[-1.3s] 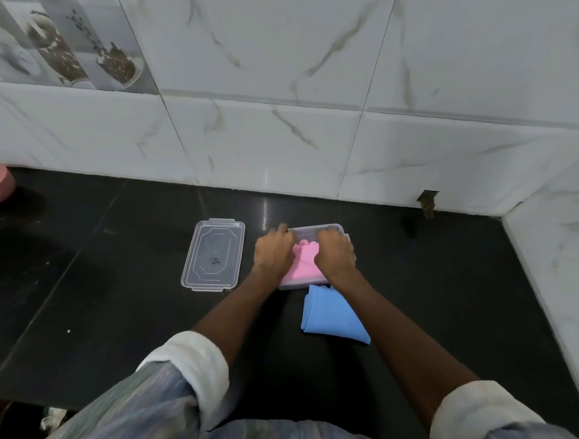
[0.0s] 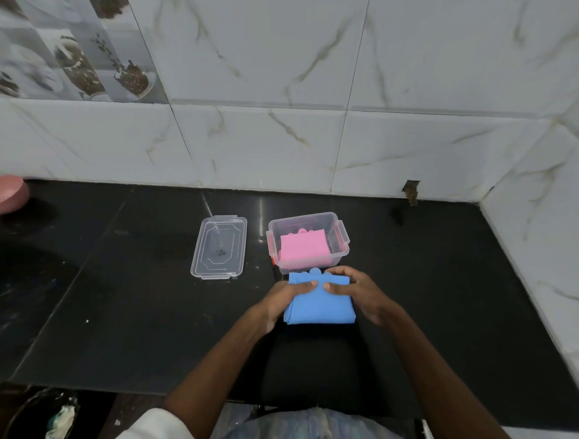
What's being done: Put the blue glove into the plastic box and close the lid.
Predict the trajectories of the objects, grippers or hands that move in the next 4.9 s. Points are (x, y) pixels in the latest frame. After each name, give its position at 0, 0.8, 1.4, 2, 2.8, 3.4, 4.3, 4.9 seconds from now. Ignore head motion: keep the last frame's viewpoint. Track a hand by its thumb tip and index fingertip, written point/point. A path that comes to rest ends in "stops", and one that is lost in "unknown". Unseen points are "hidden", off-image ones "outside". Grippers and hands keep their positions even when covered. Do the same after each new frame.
blue folded glove: (319, 299) (308, 233) (304, 235) (303, 250) (305, 249) (305, 258) stops
clear plastic lid: (220, 247) (220, 247) (220, 247) (220, 247) (221, 246) (272, 223) (284, 216) (293, 220)
left hand: (318, 284)/(317, 284) (303, 225)/(287, 230) (301, 235)/(290, 218) (292, 240)/(290, 238) (251, 262)/(241, 256) (241, 208)/(244, 207) (271, 235)/(273, 231) (251, 192)/(262, 186)
right hand: (325, 289)/(325, 278) (325, 234)/(325, 222) (322, 244)/(316, 225) (315, 249)/(305, 237) (285, 239)/(283, 241) (302, 233)/(298, 230) (303, 224)/(297, 228) (300, 218)/(311, 208)

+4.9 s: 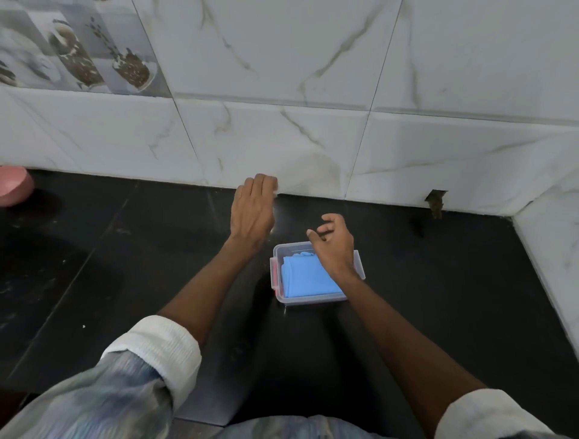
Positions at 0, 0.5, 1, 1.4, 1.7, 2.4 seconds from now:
clear plastic lid: (302, 230) (312, 239) (310, 269) (316, 273) (315, 273) (315, 277)
left hand: (257, 201)/(269, 194) (263, 223)/(284, 202) (297, 232)/(311, 235) (306, 239)/(322, 238) (310, 238)/(322, 237) (308, 237)/(318, 237)
right hand: (309, 230)/(322, 219) (330, 253)/(323, 272) (324, 279)/(303, 302) (343, 279)/(316, 304) (347, 281)/(319, 309) (314, 285)/(312, 327)

